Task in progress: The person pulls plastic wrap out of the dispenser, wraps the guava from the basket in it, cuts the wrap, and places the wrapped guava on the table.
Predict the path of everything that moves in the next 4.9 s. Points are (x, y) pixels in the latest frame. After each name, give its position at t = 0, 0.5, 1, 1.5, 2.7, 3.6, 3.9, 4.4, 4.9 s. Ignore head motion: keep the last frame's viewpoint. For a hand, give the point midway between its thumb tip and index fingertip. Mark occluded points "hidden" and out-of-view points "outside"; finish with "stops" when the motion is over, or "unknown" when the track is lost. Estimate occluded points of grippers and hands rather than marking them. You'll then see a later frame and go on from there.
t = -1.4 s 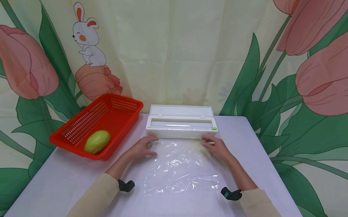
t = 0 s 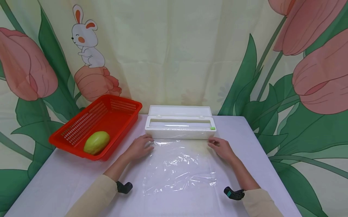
left hand: (155, 145) (153, 144) (153, 146) (154, 147) (143, 136) (128, 132) (121, 131) (111, 132) (106, 133)
right hand: (211, 143) (207, 143) (209, 143) (209, 144) (215, 128) stops

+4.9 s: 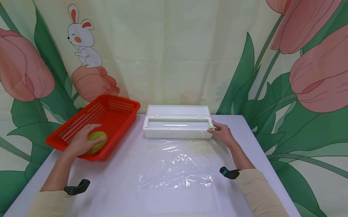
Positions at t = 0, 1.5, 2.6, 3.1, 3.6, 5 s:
green guava: (95, 142) (96, 143) (96, 134) (101, 132) (116, 132) (153, 136)
left hand: (104, 133) (102, 139) (100, 130) (104, 128) (121, 130) (158, 136)

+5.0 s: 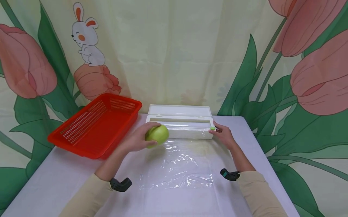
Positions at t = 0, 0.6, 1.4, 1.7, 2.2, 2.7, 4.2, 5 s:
green guava: (157, 136) (167, 138) (176, 141) stops
left hand: (161, 135) (171, 139) (181, 142) (183, 142) (184, 144) (181, 143) (168, 153) (161, 166)
right hand: (214, 125) (214, 125) (214, 126) (214, 125) (214, 126) (215, 126) (214, 146) (214, 162)

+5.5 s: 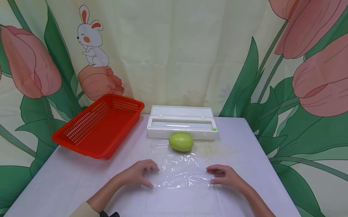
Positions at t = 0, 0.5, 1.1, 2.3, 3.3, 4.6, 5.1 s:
clear plastic wrap sheet: (180, 164) (180, 164) (181, 159) (181, 149) (182, 139) (182, 141) (182, 142)
left hand: (157, 180) (153, 187) (154, 177) (157, 147) (158, 139) (168, 141) (180, 145)
right hand: (210, 176) (209, 184) (212, 177) (212, 152) (209, 139) (204, 140) (188, 143)

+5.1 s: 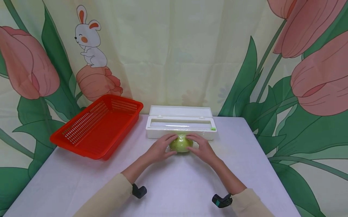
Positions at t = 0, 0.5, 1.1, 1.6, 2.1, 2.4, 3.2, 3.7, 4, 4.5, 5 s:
green guava: (181, 143) (181, 141) (182, 141) (183, 140) (183, 139) (182, 138) (182, 131) (183, 128) (184, 126) stops
clear plastic wrap sheet: (181, 142) (181, 141) (182, 140) (183, 139) (183, 138) (182, 136) (182, 131) (183, 128) (184, 126) stops
left hand: (179, 145) (178, 145) (179, 142) (181, 141) (182, 139) (181, 138) (182, 131) (179, 130) (179, 129) (180, 126) (180, 124)
right hand: (187, 143) (186, 144) (186, 142) (187, 137) (189, 134) (189, 132) (187, 132) (189, 128) stops

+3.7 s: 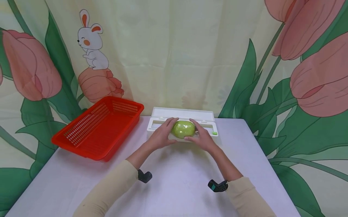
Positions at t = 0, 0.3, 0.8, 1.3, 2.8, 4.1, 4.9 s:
green guava: (183, 129) (184, 127) (183, 126) (183, 125) (183, 120) (183, 116) (184, 114)
clear plastic wrap sheet: (183, 129) (184, 127) (183, 126) (183, 125) (183, 121) (183, 117) (184, 115)
left hand: (179, 131) (180, 130) (180, 127) (181, 125) (179, 121) (179, 118) (179, 115)
right hand: (189, 129) (192, 128) (190, 125) (189, 127) (192, 121) (193, 117) (193, 115)

